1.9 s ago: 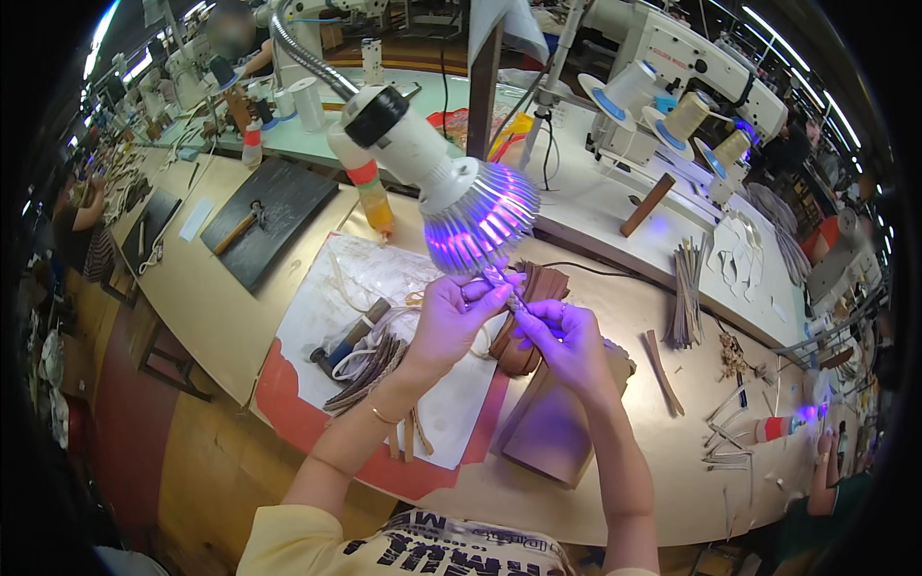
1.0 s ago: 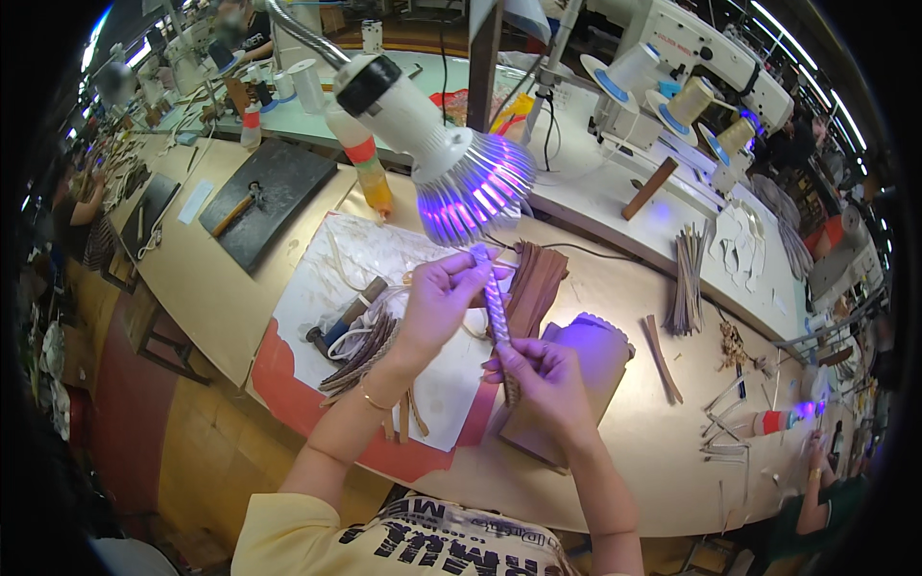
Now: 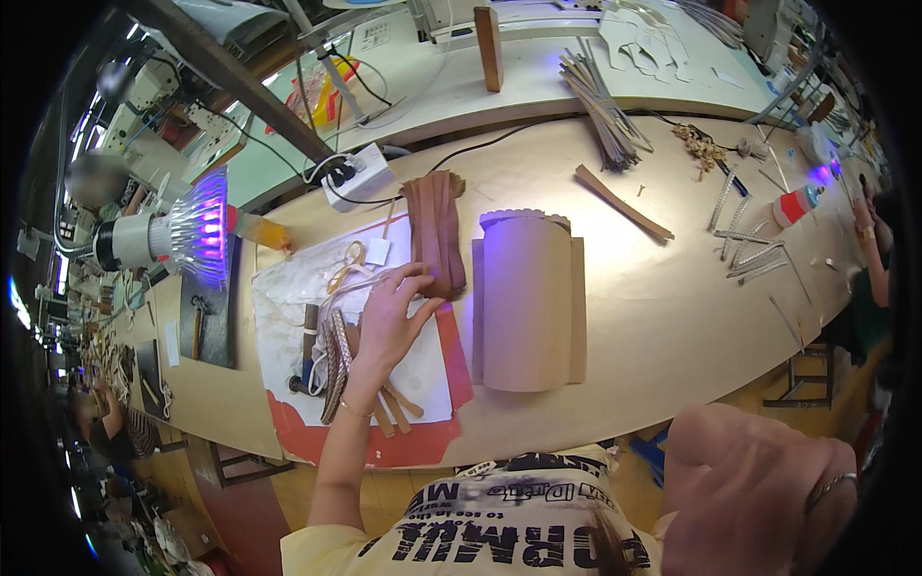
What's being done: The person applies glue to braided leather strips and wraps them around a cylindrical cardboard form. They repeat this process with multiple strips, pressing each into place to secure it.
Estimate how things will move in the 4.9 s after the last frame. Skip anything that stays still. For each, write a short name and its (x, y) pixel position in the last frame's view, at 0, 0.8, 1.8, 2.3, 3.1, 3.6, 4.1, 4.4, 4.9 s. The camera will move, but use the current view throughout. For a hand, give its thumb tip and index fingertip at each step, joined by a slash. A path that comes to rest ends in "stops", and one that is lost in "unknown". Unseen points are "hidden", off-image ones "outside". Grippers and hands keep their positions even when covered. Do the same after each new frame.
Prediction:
brown leather strip: hidden (405, 245) (510, 324) (558, 329) (520, 289) (531, 291) stops
grey braided strip: hidden hidden hidden hidden hidden hidden (757, 271) (757, 271) (766, 294)
left hand: (440, 302)/(428, 281) (394, 242)/(399, 242) (486, 325)/(487, 307) (538, 313)/(554, 278) (492, 291)/(487, 262) (482, 301)/(469, 280) (431, 299)/(431, 281) (421, 306)/(418, 288) (544, 334)/(541, 316)

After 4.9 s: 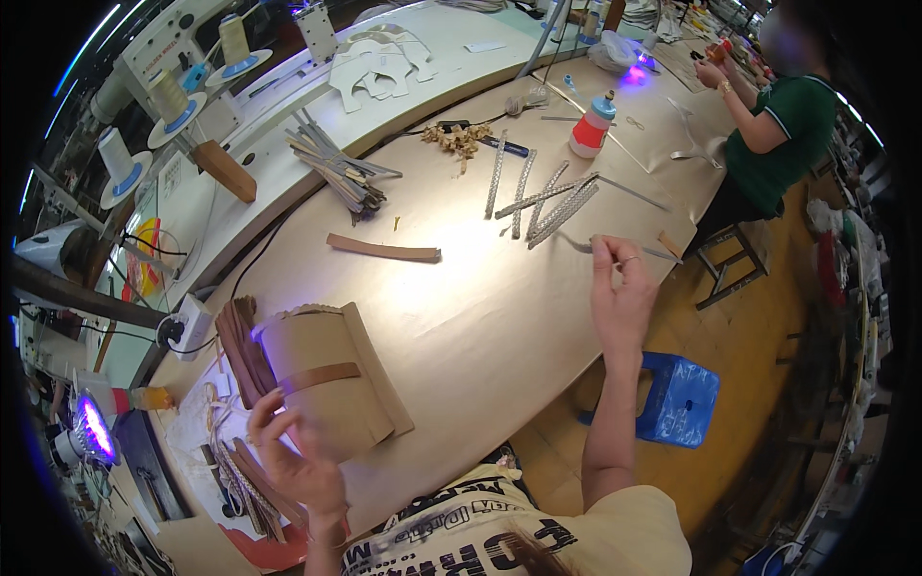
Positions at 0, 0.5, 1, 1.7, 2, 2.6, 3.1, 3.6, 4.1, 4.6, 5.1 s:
grey braided strip: (579, 245) (437, 360) (463, 375) (478, 352) (474, 367) (439, 345) (440, 341) (442, 327) stops
grey braided strip: hidden hidden hidden hidden hidden hidden hidden hidden hidden (555, 222) (579, 210)
grey braided strip: (563, 215) (563, 215) (563, 215) (563, 215) (563, 215) (556, 212) (520, 230) stops
grey braided strip: hidden hidden hidden hidden hidden (575, 201) (574, 200) (555, 191) stops
bunch of silver braided strips: (530, 194) (530, 194) (530, 194) (530, 194) (530, 194) (530, 194) (530, 194) (530, 194) (514, 183) (514, 180) (492, 187)
left hand: (306, 420)/(294, 408) (436, 378)/(451, 363) (465, 362)/(478, 356) (480, 356)/(486, 345) (476, 348)/(476, 330) (459, 360)/(442, 328) (448, 364)/(451, 342) (450, 350)/(452, 331) (457, 353)/(458, 338) stops
right hand: (598, 245)/(595, 249) (446, 296)/(438, 312) (455, 325)/(459, 341) (473, 310)/(470, 313) (461, 296)/(460, 296) (550, 229)/(565, 220) (573, 229)/(592, 219) (545, 207)/(563, 182) (538, 186)/(534, 179) (565, 211)/(558, 203) (500, 187)/(497, 182)

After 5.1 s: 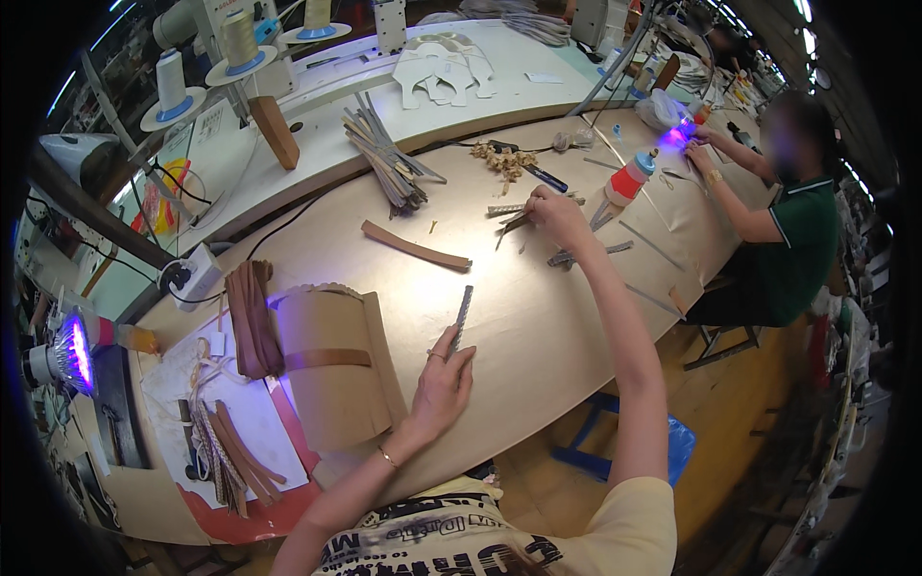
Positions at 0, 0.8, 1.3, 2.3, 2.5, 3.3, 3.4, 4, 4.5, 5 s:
grey braided strip: (455, 341) (456, 334) (469, 357) (486, 352) (485, 354) (487, 345) (488, 344) (489, 336) (490, 321) (488, 337)
grey braided strip: (602, 252) (577, 258) (586, 260) stops
glue bottle with red label and blue cap: (625, 183) (625, 183) (630, 179) (529, 266) (514, 263) (505, 266) (508, 264) (510, 265) (509, 269) (504, 276)
left hand: (469, 365)/(471, 350) (477, 383)/(468, 344) (474, 409)/(474, 371) (481, 445)/(474, 403) (478, 457)/(470, 414) unknown
right hand: (534, 215)/(532, 210) (607, 267)/(599, 248) (622, 185)/(616, 168) (512, 253)/(543, 228) (496, 252)/(531, 224) (495, 251)/(523, 228) (499, 247)/(527, 226) (503, 247)/(525, 229) (504, 252)/(527, 234) (495, 261)/(521, 239)

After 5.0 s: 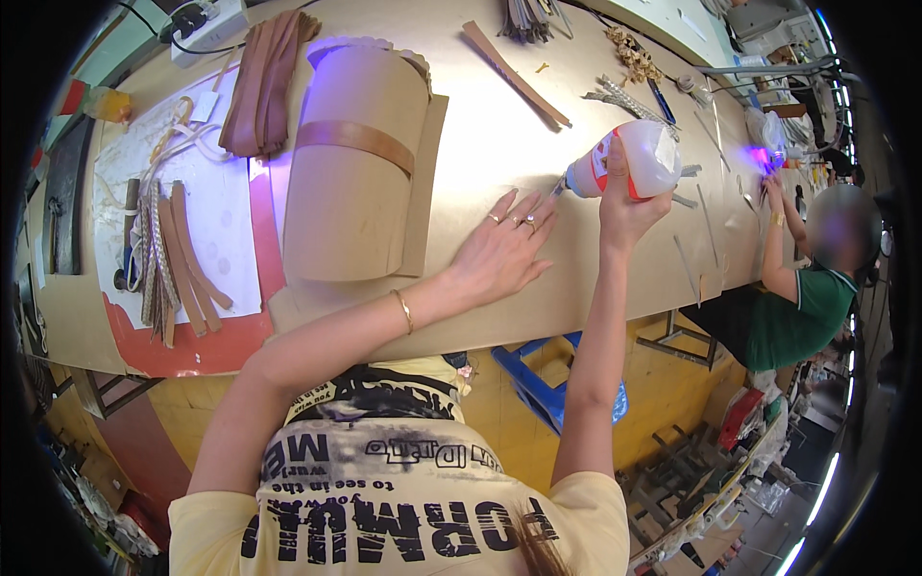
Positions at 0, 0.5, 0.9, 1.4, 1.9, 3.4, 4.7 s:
grey braided strip: (541, 213) (531, 228) (533, 225) (530, 228) hidden (526, 238) (527, 235)
glue bottle with red label and blue cap: (628, 163) (626, 175) (618, 180) (617, 191) (605, 204) (570, 269) (598, 230)
right hand: (612, 142)/(639, 139) (613, 154)/(634, 151) (601, 162)/(627, 155) (602, 172)/(625, 166) (587, 187)/(610, 177) (532, 263)/(580, 243) (573, 209)/(608, 202)

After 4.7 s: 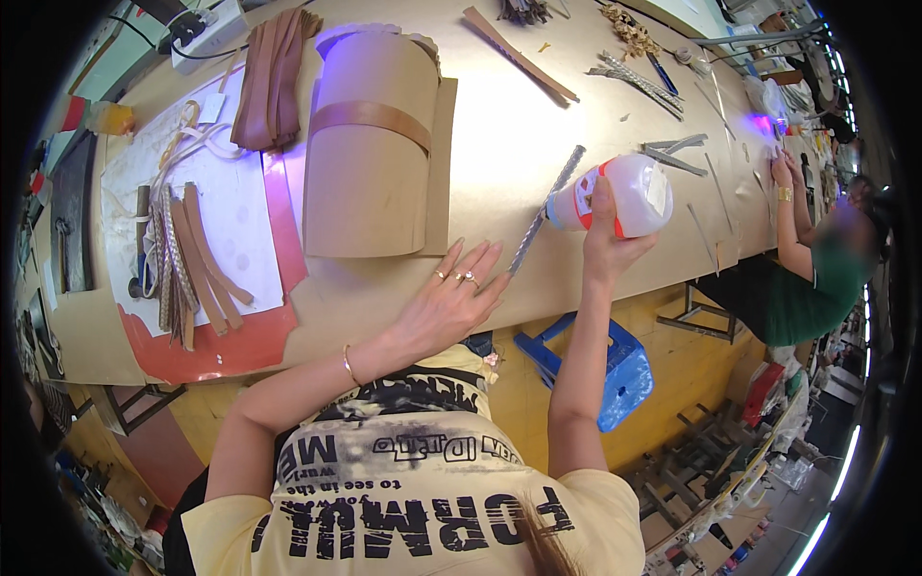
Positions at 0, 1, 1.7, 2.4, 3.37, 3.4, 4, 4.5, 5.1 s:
grey braided strip: (545, 210) (563, 186) (619, 125) (585, 140) stops
grey braided strip: (676, 163) (676, 163) (676, 163) (662, 194) (596, 254) (595, 255) (471, 250) (467, 234) (495, 210)
glue bottle with red label and blue cap: (615, 199) (670, 293) (679, 277) (680, 277) (687, 280) (687, 282) (676, 257) (619, 178) (626, 159)
left hand: (491, 305)/(501, 274) (538, 235)/(545, 186) (597, 134)/(608, 114) (627, 190)/(618, 177) (589, 302)/(609, 255) (588, 315)/(606, 268) (482, 310)/(488, 258) (481, 284)/(480, 229) (495, 279)/(504, 226)
right hand: (589, 178)/(622, 171) (687, 300)/(675, 270) (697, 287)/(686, 250) (701, 290)/(687, 250) (708, 299)/(690, 257) (708, 299)/(690, 257) (705, 292)/(691, 234) (676, 200)/(608, 132) (607, 148)/(641, 134)

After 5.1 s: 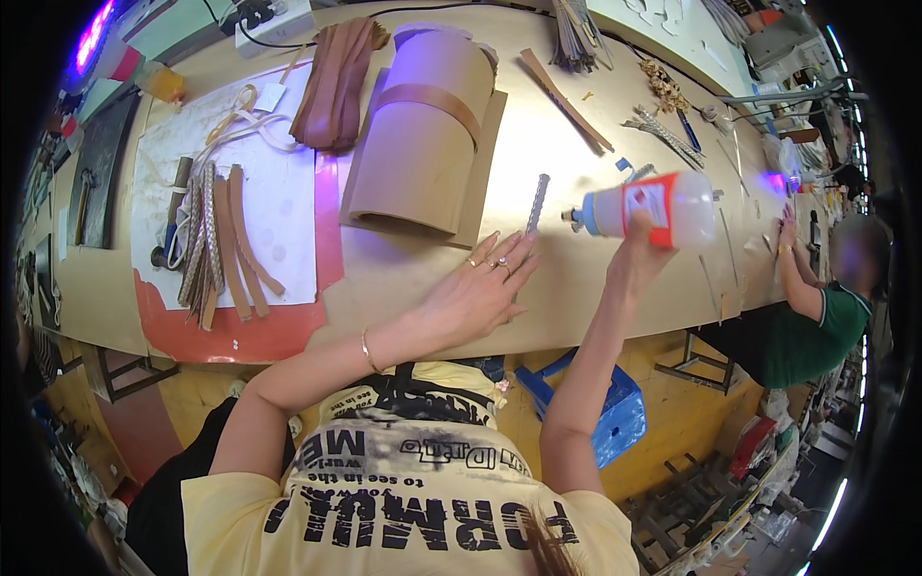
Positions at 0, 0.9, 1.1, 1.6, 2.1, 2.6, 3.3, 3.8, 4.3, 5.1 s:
glue bottle with red label and blue cap: (651, 209) (591, 141) (595, 143) (591, 162) (594, 179) (591, 203) (587, 243) (587, 257) (580, 287) (588, 323)
right hand: (636, 197)/(666, 187) (557, 130)/(589, 116) (563, 130)/(591, 119) (557, 152)/(580, 139) (560, 165)/(580, 158) (555, 193)/(582, 174) (545, 235)/(576, 216) (543, 247)/(572, 233) (538, 278)/(557, 265) (565, 314)/(588, 295)

